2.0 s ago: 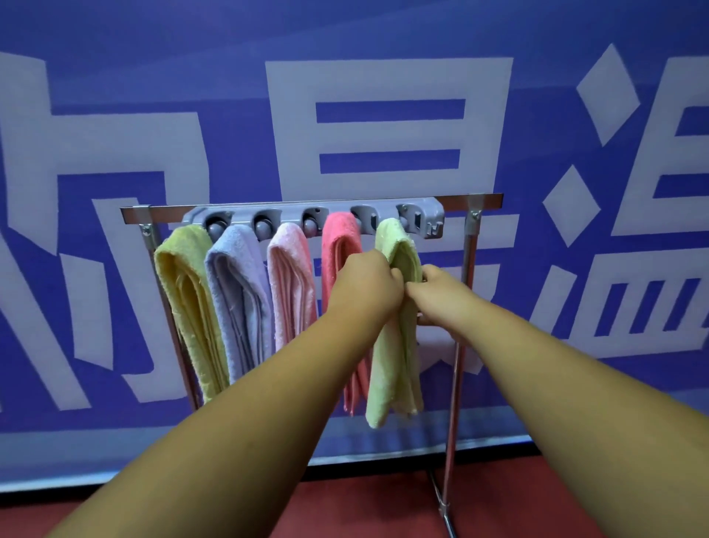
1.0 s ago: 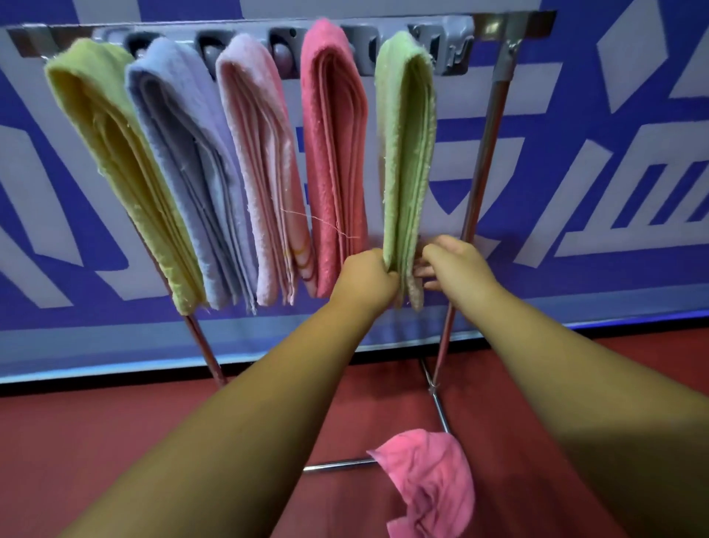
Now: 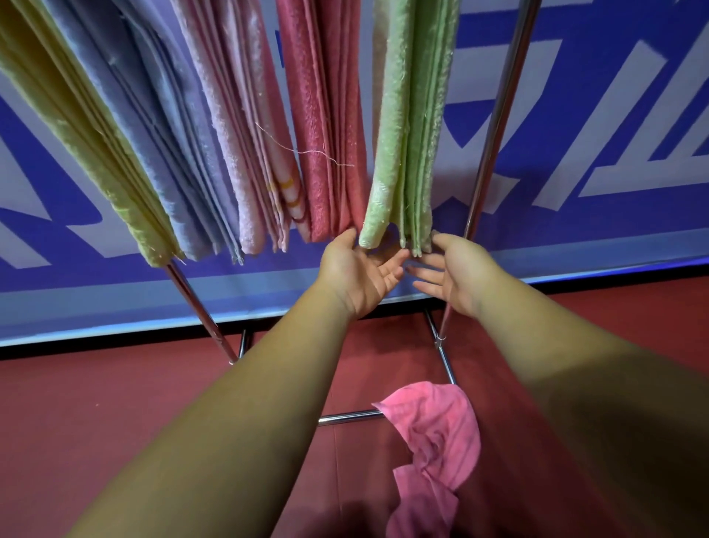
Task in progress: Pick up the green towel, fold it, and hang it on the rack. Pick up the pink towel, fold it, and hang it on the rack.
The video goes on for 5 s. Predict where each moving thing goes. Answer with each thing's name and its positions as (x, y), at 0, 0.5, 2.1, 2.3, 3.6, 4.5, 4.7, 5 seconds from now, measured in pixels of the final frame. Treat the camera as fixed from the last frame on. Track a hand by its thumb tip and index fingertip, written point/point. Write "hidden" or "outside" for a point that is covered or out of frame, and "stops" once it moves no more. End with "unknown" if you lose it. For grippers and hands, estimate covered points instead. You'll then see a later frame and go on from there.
light green towel: (412, 94) (412, 111) hidden hidden hidden (363, 327) stops
bright pink towel: (434, 449) (434, 449) (424, 451) (421, 450) (408, 456) outside outside outside
left hand: (360, 231)/(394, 234) (392, 237)/(402, 237) (404, 455)/(398, 462) (400, 507)/(399, 496) (388, 450)/(387, 448) (219, 398)/(232, 395) (180, 371)/(202, 358) (195, 349)/(191, 359)
right hand: (433, 237)/(415, 239) (425, 245)/(413, 247) (433, 438)/(433, 448) (427, 464)/(428, 465) (419, 461)/(418, 453) (434, 486)/(433, 477) (443, 454)/(442, 440) (442, 387)/(445, 403)

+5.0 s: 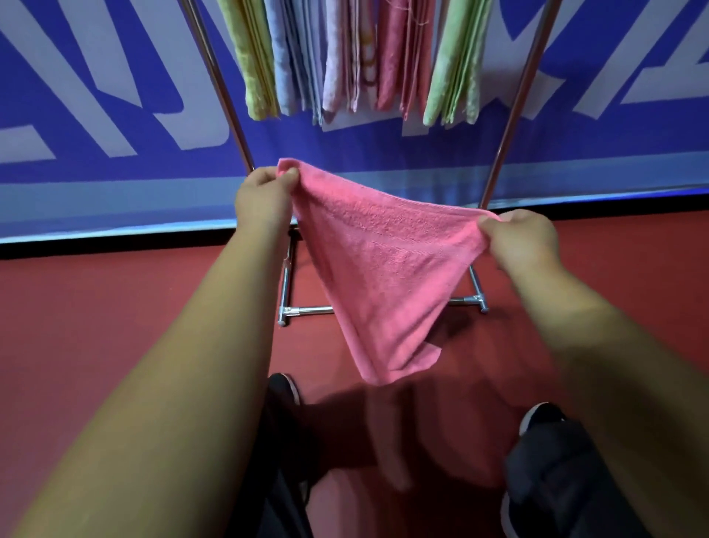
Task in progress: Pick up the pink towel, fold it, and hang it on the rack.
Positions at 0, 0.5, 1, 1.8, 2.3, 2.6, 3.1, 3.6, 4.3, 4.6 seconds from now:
bright pink towel: (385, 266) (395, 276) (404, 281) (424, 285) (444, 275) (440, 266) (432, 238) (450, 182) (448, 202) (452, 206)
left hand: (294, 177)/(293, 181) (308, 195)/(309, 194) (358, 203)/(350, 187) (417, 221)/(411, 208) (383, 253)/(400, 256) (386, 213)/(378, 213) (373, 147)/(386, 136) (371, 44)/(378, 38) (366, 72)/(371, 51) (364, 32)/(373, 43)
right hand: (483, 219)/(483, 233) (432, 204)/(422, 202) (420, 230)/(411, 231) (433, 211)/(438, 208) (472, 185)/(478, 186) (486, 180)/(494, 170) (512, 137)/(504, 136) (582, 22)/outside (572, 46)/(558, 31) (602, 19)/outside

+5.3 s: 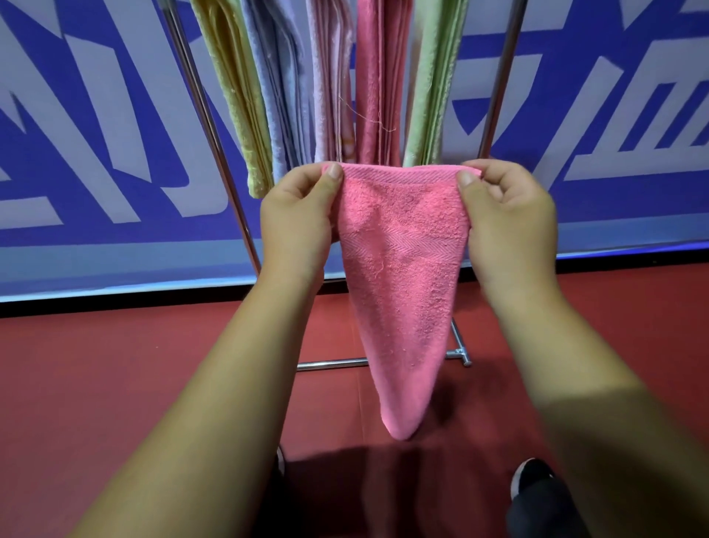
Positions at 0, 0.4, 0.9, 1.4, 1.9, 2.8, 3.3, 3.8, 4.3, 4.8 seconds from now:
bright pink towel: (403, 288) (401, 292) (412, 312) (417, 293) (406, 313) (384, 319) (394, 312) (432, 306) (392, 321) (429, 329)
left hand: (336, 173)/(345, 180) (366, 172)/(375, 183) (395, 201)/(416, 186) (390, 225)/(414, 183) (375, 244)/(388, 223) (381, 216)/(383, 213) (382, 219)/(388, 237) (423, 267)/(418, 257) (373, 230)/(389, 249) (428, 287)/(427, 279)
right hand: (469, 177)/(463, 172) (440, 179)/(435, 174) (433, 187)/(428, 176) (424, 204)/(428, 175) (412, 228)/(403, 205) (407, 233)/(392, 240) (405, 248)/(413, 272) (451, 222)/(441, 245) (408, 264)/(407, 272) (440, 241)/(434, 267)

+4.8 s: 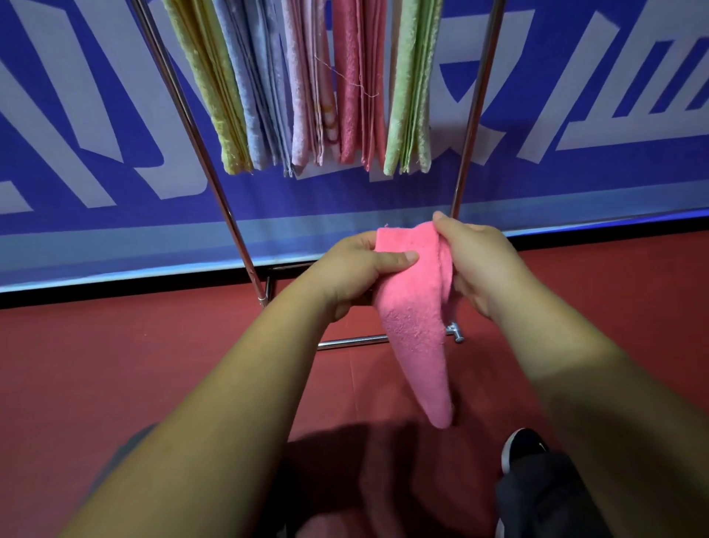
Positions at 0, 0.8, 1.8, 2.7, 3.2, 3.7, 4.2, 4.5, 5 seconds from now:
bright pink towel: (417, 305) (418, 316) (407, 294) (425, 268) (453, 265) (526, 129) (553, 44) (560, 18) outside
left hand: (414, 261)/(414, 253) (403, 282)/(413, 270) (358, 248)/(352, 250) (398, 256)/(405, 257) (434, 261)/(409, 272) (423, 64)/(413, 60) outside outside outside
right hand: (427, 213)/(421, 240) (420, 236)/(439, 221) (419, 237)/(416, 201) (448, 269)/(451, 261) (483, 248)/(473, 243) (563, 42)/(562, 23) outside outside outside

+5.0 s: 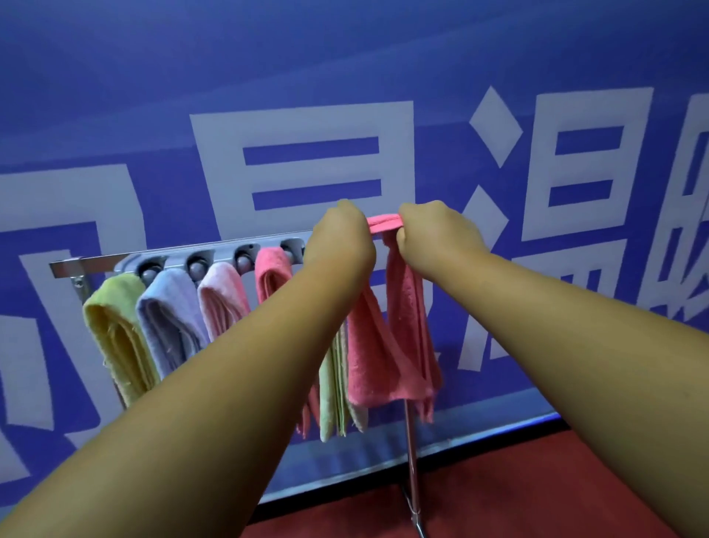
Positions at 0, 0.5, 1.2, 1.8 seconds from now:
bright pink towel: (399, 311) (378, 335) stops
left hand: (352, 240)/(350, 224) (354, 273)/(359, 273) (350, 276)/(351, 284) (358, 262)/(354, 291)
right hand: (408, 221)/(414, 228) (402, 265)/(403, 273) (390, 277)/(387, 283) (389, 311)/(383, 309)

